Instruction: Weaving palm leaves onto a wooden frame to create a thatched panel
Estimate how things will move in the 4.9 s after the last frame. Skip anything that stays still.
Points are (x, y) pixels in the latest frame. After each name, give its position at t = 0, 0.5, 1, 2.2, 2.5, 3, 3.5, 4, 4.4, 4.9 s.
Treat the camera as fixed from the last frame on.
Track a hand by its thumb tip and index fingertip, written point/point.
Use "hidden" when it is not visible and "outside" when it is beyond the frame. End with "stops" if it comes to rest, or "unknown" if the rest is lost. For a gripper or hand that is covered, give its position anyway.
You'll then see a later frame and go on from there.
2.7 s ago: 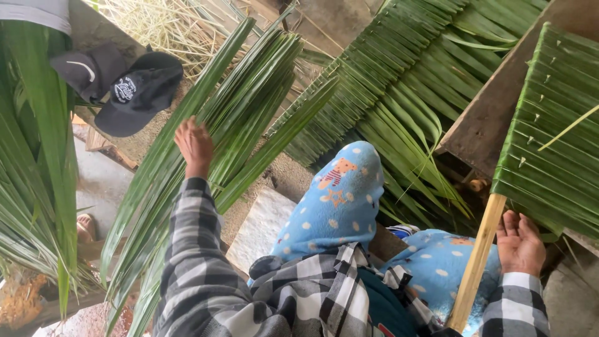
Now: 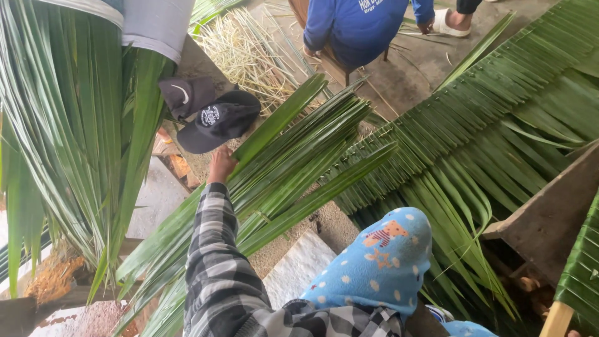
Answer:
long green palm leaf: (234, 164) (262, 188) (374, 293) (356, 257) (370, 263) (378, 267) (373, 268) (375, 268) (431, 239) (466, 277)
long green palm leaf: (276, 227) (276, 227) (276, 227) (344, 196) (385, 252) (389, 256) (385, 258) (390, 261) (466, 245) (494, 280)
left hand: (236, 158)/(232, 152) (289, 168)/(292, 147) (363, 288)/(380, 274) (346, 190)/(358, 177) (387, 246)/(401, 233) (371, 249)/(385, 238) (375, 252)/(387, 240) (382, 250)/(391, 243) (493, 301)/(518, 275) (511, 333)/(551, 313)

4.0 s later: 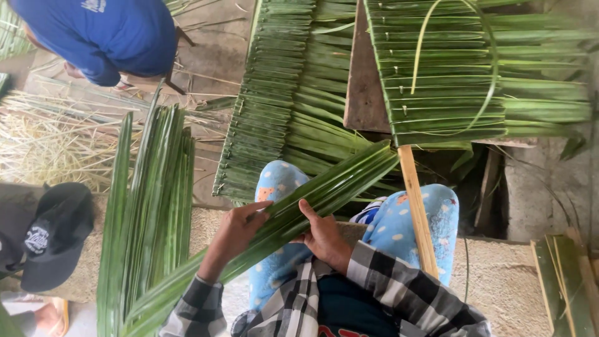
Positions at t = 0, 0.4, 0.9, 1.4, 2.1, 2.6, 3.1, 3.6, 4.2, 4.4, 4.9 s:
long green palm leaf: (279, 232) (285, 179) (355, 172) (357, 171) (354, 171) (352, 168) (351, 165) (353, 168) (358, 178) (380, 168) (469, 177)
long green palm leaf: (271, 223) (286, 171) (359, 163) (366, 162) (365, 162) (359, 160) (359, 157) (361, 159) (366, 170) (386, 162) (476, 169)
left hand: (266, 217)/(271, 204) (351, 187)/(347, 155) (403, 186)/(410, 151) (399, 181)/(409, 147) (404, 158)/(411, 148) (405, 158)/(417, 151) (405, 155)/(414, 149) (404, 157)/(408, 151) (431, 156)/(406, 170) (453, 160)/(434, 169) (469, 161)/(457, 164)
right hand: (302, 201)/(301, 208) (396, 163)/(384, 170) (445, 149)/(444, 156) (440, 151)/(433, 157) (444, 145)/(441, 156) (444, 146)/(437, 158) (439, 149)/(440, 160) (437, 150)/(439, 160) (431, 151)/(437, 165) (452, 162)/(448, 173) (480, 165)/(478, 187)

